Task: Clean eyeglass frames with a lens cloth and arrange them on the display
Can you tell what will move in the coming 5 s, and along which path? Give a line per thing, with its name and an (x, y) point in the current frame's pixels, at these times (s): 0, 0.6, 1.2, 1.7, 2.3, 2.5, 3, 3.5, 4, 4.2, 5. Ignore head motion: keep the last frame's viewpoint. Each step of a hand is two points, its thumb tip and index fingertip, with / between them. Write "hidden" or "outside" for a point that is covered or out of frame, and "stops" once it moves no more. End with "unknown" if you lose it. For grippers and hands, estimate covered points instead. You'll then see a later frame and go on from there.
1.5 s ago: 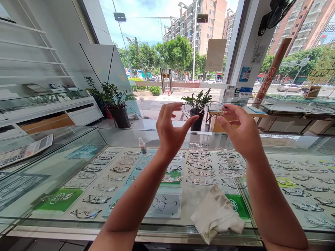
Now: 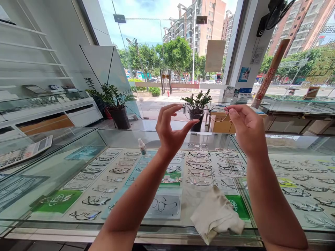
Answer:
thin round metal-rimmed eyeglasses: (206, 112) (206, 112) (204, 111) (206, 111) (206, 111) (207, 111) (202, 110) (202, 110) (205, 118) (209, 125) (209, 126)
left hand: (198, 121)/(184, 108) (197, 121)/(183, 107) (195, 120)/(182, 106) (198, 120)/(183, 107) (197, 120)/(181, 107) (198, 120)/(184, 108) (195, 120)/(181, 106) (196, 120)/(183, 105) (205, 129)/(200, 111) (205, 130)/(201, 109) (207, 132)/(205, 134)
right hand: (230, 110)/(226, 111) (230, 110)/(226, 111) (228, 112)/(227, 112) (230, 108)/(226, 110) (229, 109)/(227, 111) (228, 109)/(227, 112) (227, 110)/(224, 110) (227, 112)/(223, 107) (214, 123)/(213, 124) (212, 125)/(211, 127) (209, 121)/(209, 121)

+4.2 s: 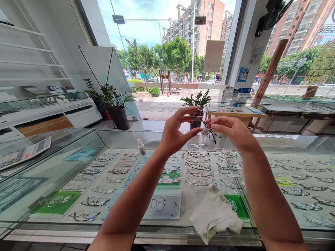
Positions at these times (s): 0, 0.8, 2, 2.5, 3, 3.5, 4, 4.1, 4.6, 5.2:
thin round metal-rimmed eyeglasses: (207, 125) (207, 126) (174, 151) (176, 155) (176, 157) hidden hidden hidden (172, 159) (173, 156)
left hand: (203, 131)/(199, 110) (205, 132)/(203, 134) (168, 153)/(168, 154) (168, 161)/(169, 162) (170, 163)/(170, 162) (200, 160)/(199, 160) (196, 163)/(196, 163) (196, 163)/(196, 163) (172, 155)/(174, 154) (170, 154)/(172, 156)
right hand: (210, 126)/(209, 127) (207, 122)/(207, 121) (204, 154)/(200, 151) (208, 173)/(204, 153) (204, 172)/(202, 155) (200, 162)/(203, 154) (196, 165)/(199, 159) (195, 165)/(199, 158) (200, 158)/(201, 155) (200, 157)/(202, 156)

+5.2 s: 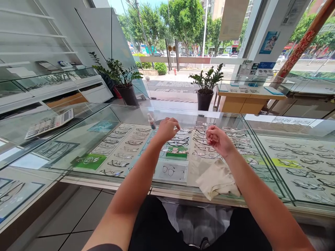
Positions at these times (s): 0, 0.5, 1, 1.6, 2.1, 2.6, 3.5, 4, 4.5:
thin round metal-rimmed eyeglasses: (181, 131) (197, 127) (201, 128) (201, 126) (187, 118) (195, 121) (200, 123) (202, 126) (209, 125)
left hand: (178, 129)/(179, 131) (197, 128)/(194, 130) (200, 132)/(198, 133) (199, 129)/(197, 131) (189, 120)/(186, 122) (196, 126)/(194, 127) (199, 130)/(197, 132) (201, 133)/(199, 135) (169, 114)/(167, 111)
right hand: (208, 131)/(210, 131) (204, 133)/(207, 133) (201, 133)/(203, 134) (204, 130)/(205, 132) (208, 129)/(210, 132) (198, 139)/(195, 126) (202, 134)/(202, 126) (198, 138)/(197, 138) (206, 134)/(202, 131)

